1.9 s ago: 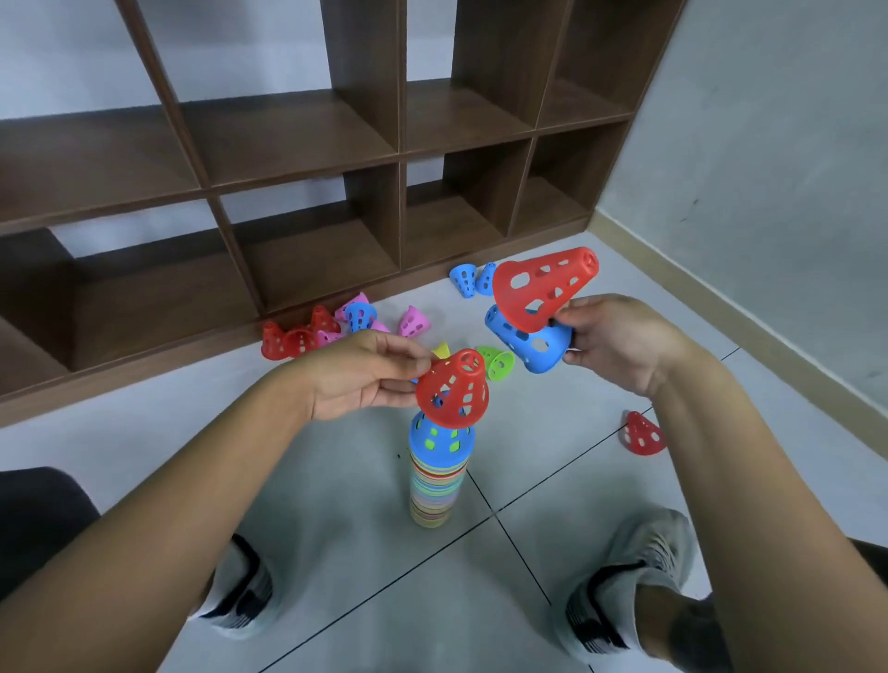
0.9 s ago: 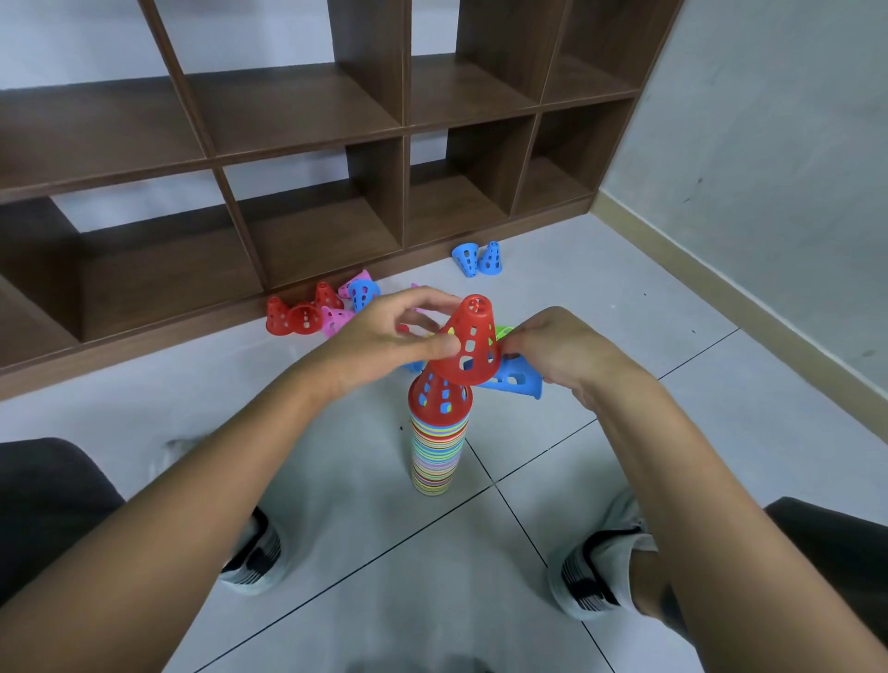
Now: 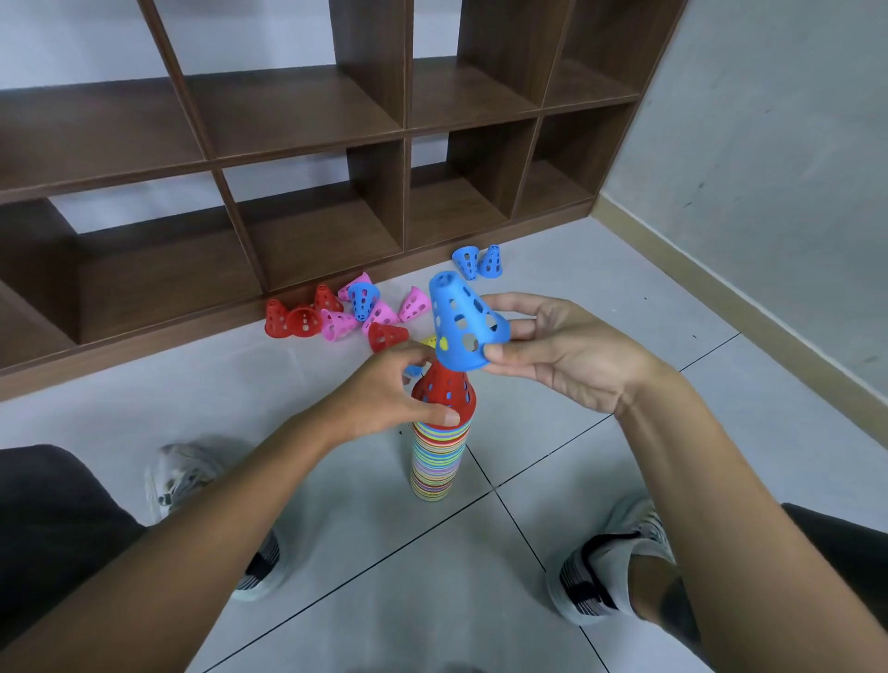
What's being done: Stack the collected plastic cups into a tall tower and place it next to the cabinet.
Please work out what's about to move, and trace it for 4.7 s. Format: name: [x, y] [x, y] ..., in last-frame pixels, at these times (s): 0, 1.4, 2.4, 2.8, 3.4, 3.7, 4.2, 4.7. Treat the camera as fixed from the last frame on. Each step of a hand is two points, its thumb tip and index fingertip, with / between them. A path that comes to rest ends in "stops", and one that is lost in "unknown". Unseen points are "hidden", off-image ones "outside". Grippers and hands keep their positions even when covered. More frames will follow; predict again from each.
tall stack of multicolored cups: [437, 455] [481, 429] [565, 364] [552, 373] stops
blue perforated cup: [463, 323] [498, 368] [582, 308] stops
red perforated cup: [640, 417] [640, 417] [640, 417] [640, 417] [639, 402] [604, 327] [580, 210] [582, 271]
green perforated cup: [499, 338] [499, 338] [499, 338] [499, 338] [508, 330] [501, 314] [516, 206] [592, 196]
left hand: [459, 416]/[461, 364] [491, 437]/[485, 384] [549, 385]/[542, 334] [534, 335]/[514, 320] [517, 308]/[508, 323] [503, 298]/[500, 305] [512, 220]/[499, 210] [584, 222]/[577, 203]
right hand: [491, 359]/[471, 312] [493, 403]/[495, 363] [595, 332]/[574, 309] [645, 382]/[634, 378] [649, 384]/[645, 390] [627, 317]/[619, 316] [613, 195]/[583, 204] [610, 248]/[583, 254]

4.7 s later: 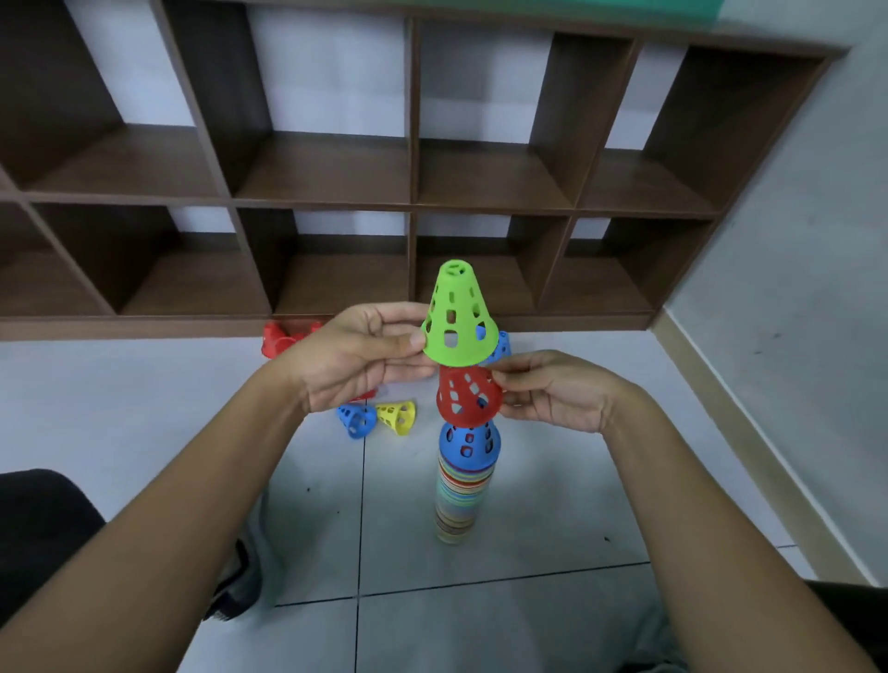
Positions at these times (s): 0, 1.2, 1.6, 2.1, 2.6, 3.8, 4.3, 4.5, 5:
tall stack of multicolored cups: [461, 493] [460, 492] [469, 429] [468, 375] [466, 384] stops
green perforated cup: [458, 318] [469, 434] [479, 376] [473, 324] [473, 319] [473, 319] [473, 319] [473, 319] hidden
yellow perforated cup: [397, 416] [397, 416] [397, 416] [397, 416] [397, 416] [399, 358] [418, 254] [456, 261] [475, 308]
blue perforated cup: [473, 339] [473, 339] [473, 339] [473, 339] [473, 339] [468, 349] [473, 325] [480, 297] [490, 245]
blue perforated cup: [499, 346] [499, 346] [499, 346] [499, 346] [499, 346] [489, 360] [492, 349] [501, 324] [532, 282]
left hand: [421, 344]/[447, 320] [443, 429]/[457, 453] [456, 377]/[468, 389] [454, 328]/[462, 348] [433, 340]/[431, 353] [391, 360]/[390, 360] [415, 281]/[405, 275] [446, 285]/[447, 276] [459, 318]/[456, 323]
right hand: [495, 381]/[477, 376] [482, 445]/[456, 469] [489, 388]/[466, 404] [479, 340]/[462, 360] [479, 349]/[479, 359] [486, 342]/[487, 339] [494, 328]/[499, 333] [502, 300]/[508, 308] [532, 242]/[510, 258]

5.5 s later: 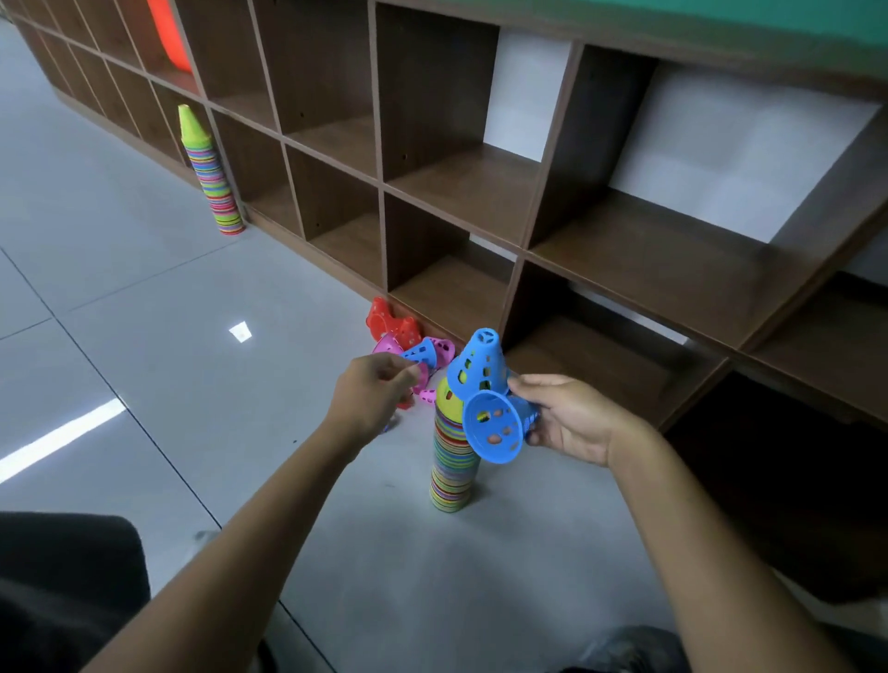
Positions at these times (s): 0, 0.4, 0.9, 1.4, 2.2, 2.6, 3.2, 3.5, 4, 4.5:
blue perforated cup: [479, 365] [465, 385] hidden hidden hidden hidden hidden hidden hidden hidden
blue perforated cup: [497, 425] [531, 372] [462, 384] [466, 391] stops
red perforated cup: [394, 389] [394, 389] [394, 389] [394, 389] [394, 389] [392, 393] [393, 382] [404, 355] [412, 285] [432, 242]
pink perforated cup: [412, 376] [412, 376] [412, 376] [412, 376] [412, 376] [408, 377] [419, 366] [442, 333] [502, 250] [477, 337]
pink perforated cup: [436, 395] [436, 395] [436, 395] [436, 395] [436, 395] [426, 404] [439, 396] [466, 375] [533, 328] [547, 396]
left hand: [415, 365]/[418, 375] [392, 389]/[393, 397] [398, 403]/[398, 405] [395, 391]/[394, 382] [386, 404]/[367, 379] [386, 392]/[380, 378] [379, 377]/[379, 375] [386, 349]/[383, 352] [384, 292]/[388, 299] [395, 269]/[406, 275]
right hand: [506, 383]/[491, 392] [541, 322]/[540, 333] [463, 341]/[472, 316] [483, 354]/[481, 351] [416, 379]/[420, 367] [412, 375]/[418, 386] [443, 371]/[447, 379] [466, 344]/[459, 351] [530, 276]/[521, 288] [521, 348]/[513, 361]

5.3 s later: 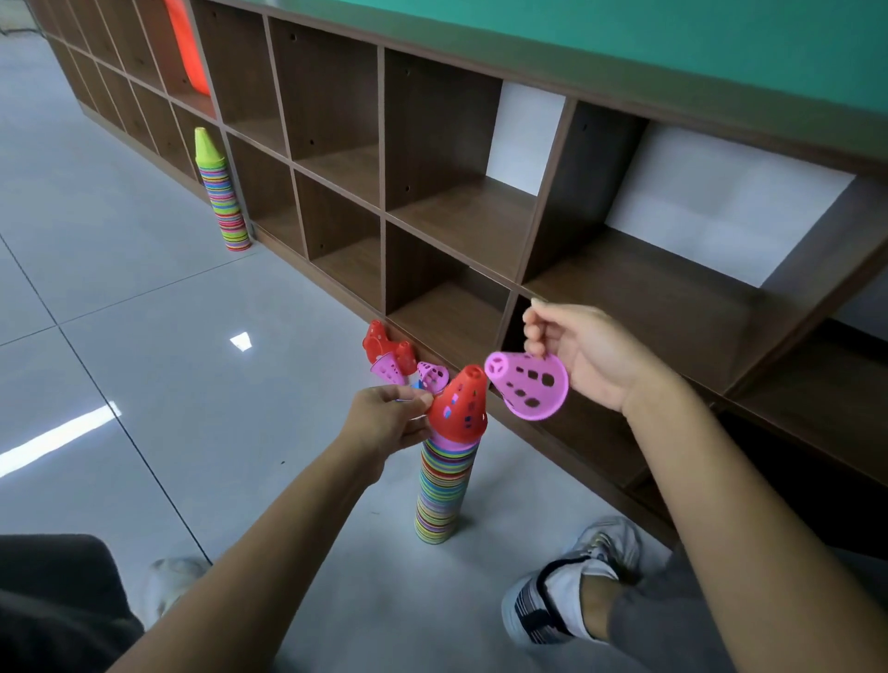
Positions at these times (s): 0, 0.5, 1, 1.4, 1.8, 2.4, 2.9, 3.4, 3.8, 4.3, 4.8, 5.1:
tall stack of multicolored cups: [444, 486] [444, 486] [444, 490] [439, 491] [391, 484] [311, 448] [289, 392] [275, 346] [273, 345] [270, 334] stops
pink perforated cup: [529, 383] [464, 359] [461, 413] [447, 420] [385, 411] [275, 368] [268, 314] [253, 271] stops
left hand: [428, 399]/[430, 403] [416, 345]/[426, 344] [486, 408]/[470, 377] [474, 445]/[448, 393] [409, 437]/[388, 392] [303, 393]/[281, 367] [290, 336]/[273, 313] [274, 293]/[257, 276] [257, 307]/[241, 295] [307, 359]/[296, 363] [379, 367]/[378, 358] [388, 374]/[388, 361]
right hand: [531, 307]/[524, 326] [479, 331]/[481, 319] [480, 390]/[474, 374] [460, 426]/[435, 448] [404, 418]/[381, 444] [321, 388]/[290, 407] [302, 342]/[277, 349] [286, 301]/[263, 307] [290, 312]/[285, 332] [391, 357]/[396, 349] [420, 382]/[429, 371] [414, 372]/[426, 373]

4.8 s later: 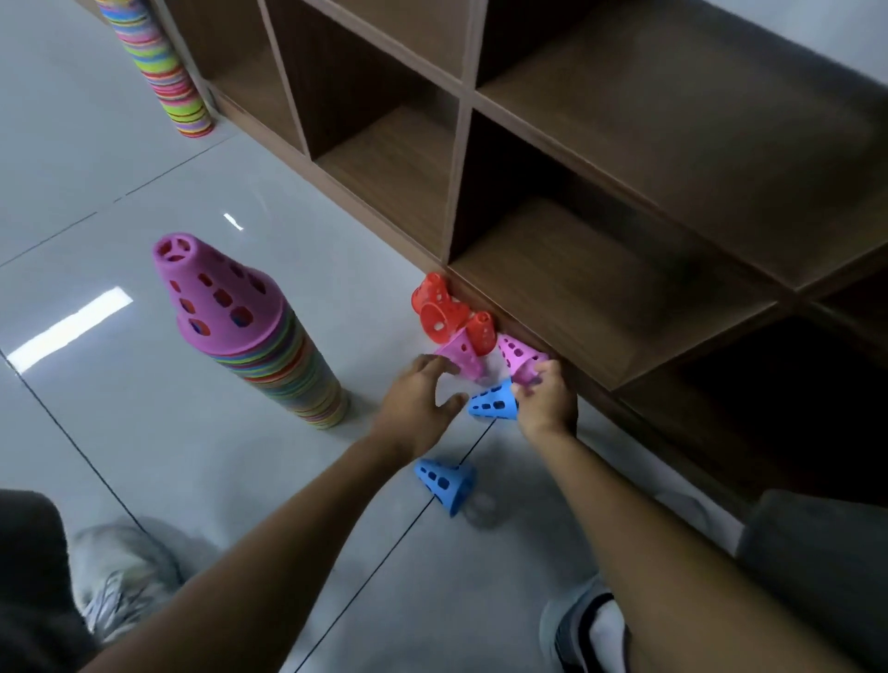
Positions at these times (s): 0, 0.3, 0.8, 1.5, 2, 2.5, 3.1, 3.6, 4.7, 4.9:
pink perforated cup: [461, 355] [461, 355] [455, 364] [456, 332] [385, 178] [141, 139] [214, 285] [184, 335] hidden hidden
pink perforated cup: [522, 358] [518, 358] [516, 354] [521, 346] [496, 249] [304, 125] [198, 128] [230, 253] [215, 311] [215, 311]
blue perforated cup: [494, 402] [494, 402] [499, 403] [525, 394] [520, 343] [381, 295] [269, 312] [279, 387] [211, 237] [190, 221]
left hand: [467, 392]/[460, 367] [473, 387]/[468, 356] [456, 369]/[455, 358] [425, 327]/[423, 318] [335, 221]/[304, 135] [129, 213]/[49, 130] [207, 317]/[180, 276] [168, 302]/[149, 235] [308, 452]/[310, 464] [353, 473]/[359, 478]
right hand: [519, 388]/[530, 368] [507, 372]/[525, 370] [531, 375]/[531, 365] [537, 362]/[533, 376] [520, 296]/[507, 298] [360, 174]/[330, 186] [236, 207]/[199, 217] [253, 311]/[226, 329] [227, 171]/[232, 196] [235, 193]/[248, 201]

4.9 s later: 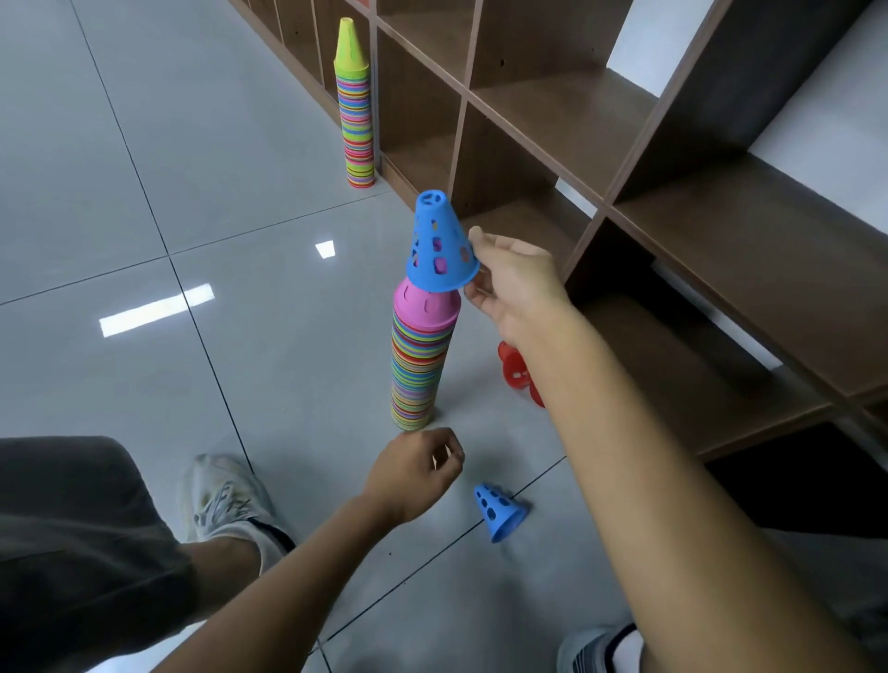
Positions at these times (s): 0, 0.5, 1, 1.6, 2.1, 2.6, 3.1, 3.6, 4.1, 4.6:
blue perforated cup: [440, 246] [432, 287] [432, 287] [432, 287] [432, 287] [432, 287] [432, 287] hidden hidden hidden
blue perforated cup: [499, 512] [499, 512] [499, 494] [452, 458] [487, 396] [539, 307] [435, 225] [433, 271] [452, 283] [452, 283]
red perforated cup: [518, 369] [518, 369] [518, 369] [520, 369] [523, 375] [533, 349] [533, 296] [520, 261] [504, 204] [472, 191]
red perforated cup: [536, 394] [536, 394] [536, 394] [538, 384] [542, 382] [546, 381] [550, 331] [543, 307] [560, 237] [541, 200]
left hand: [455, 455]/[457, 461] [507, 484]/[498, 480] [517, 509]/[509, 481] [447, 453]/[454, 461] [475, 397]/[483, 394] [524, 319]/[509, 294] [439, 257]/[398, 218] [421, 291]/[406, 274] [446, 180]/[450, 216] [492, 179]/[481, 206]
right hand: [467, 236]/[467, 242] [527, 328]/[524, 326] [563, 389]/[565, 379] [523, 380]/[534, 375] [546, 376]/[552, 377] [564, 366]/[565, 369] [556, 316]/[559, 321] [548, 282]/[553, 291] [553, 238]/[559, 246] [534, 231]/[540, 230]

